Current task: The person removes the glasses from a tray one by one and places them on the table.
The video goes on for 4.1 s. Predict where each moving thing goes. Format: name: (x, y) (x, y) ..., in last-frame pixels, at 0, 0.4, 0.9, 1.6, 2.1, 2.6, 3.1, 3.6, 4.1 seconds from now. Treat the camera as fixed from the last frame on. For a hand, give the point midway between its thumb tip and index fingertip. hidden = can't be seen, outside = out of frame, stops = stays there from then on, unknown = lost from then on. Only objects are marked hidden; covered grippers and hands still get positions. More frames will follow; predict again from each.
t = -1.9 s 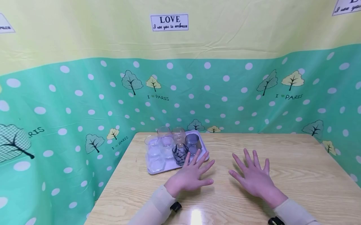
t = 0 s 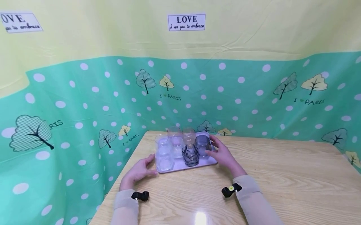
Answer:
smoky gray faceted glass: (203, 145) (202, 145) (204, 145) (205, 145) (206, 145) (212, 141) (225, 138) stops
right hand: (206, 143) (204, 142) (205, 143) (206, 143) (206, 144) (213, 139) (228, 136) (228, 139) (231, 139)

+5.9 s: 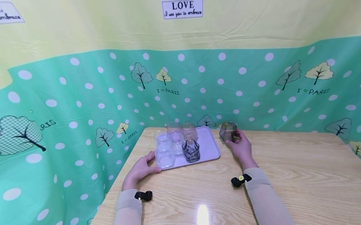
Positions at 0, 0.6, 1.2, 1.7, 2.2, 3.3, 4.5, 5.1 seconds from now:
right hand: (232, 135) (234, 134) (231, 126) (218, 126) (193, 145) (191, 148) stops

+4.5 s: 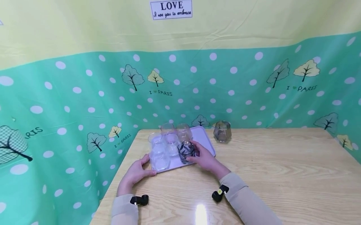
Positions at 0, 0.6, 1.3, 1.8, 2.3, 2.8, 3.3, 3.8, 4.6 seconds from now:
dark twisted-pattern glass: (187, 151) (187, 151) (189, 149) (195, 147) (212, 148) (235, 146) (245, 141) (244, 135) (242, 133)
right hand: (187, 150) (188, 150) (190, 148) (196, 145) (215, 146) (238, 145) (249, 139) (248, 133) (245, 132)

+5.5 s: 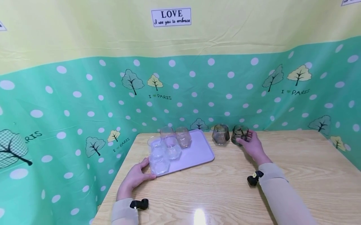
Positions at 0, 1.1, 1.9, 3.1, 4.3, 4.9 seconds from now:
right hand: (244, 134) (244, 134) (241, 131) (192, 142) (183, 134) (181, 133)

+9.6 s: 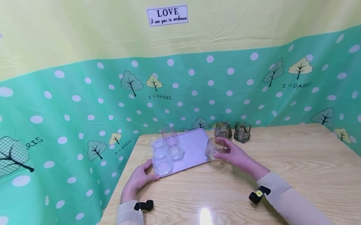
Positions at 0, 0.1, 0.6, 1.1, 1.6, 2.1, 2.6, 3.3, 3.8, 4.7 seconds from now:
pale amber glass: (215, 149) (219, 150) (240, 151) (259, 146) (266, 138) (264, 132) stops
right hand: (214, 147) (218, 148) (239, 148) (262, 144) (270, 134) (268, 127) (267, 126) (271, 131) (273, 132) (254, 134)

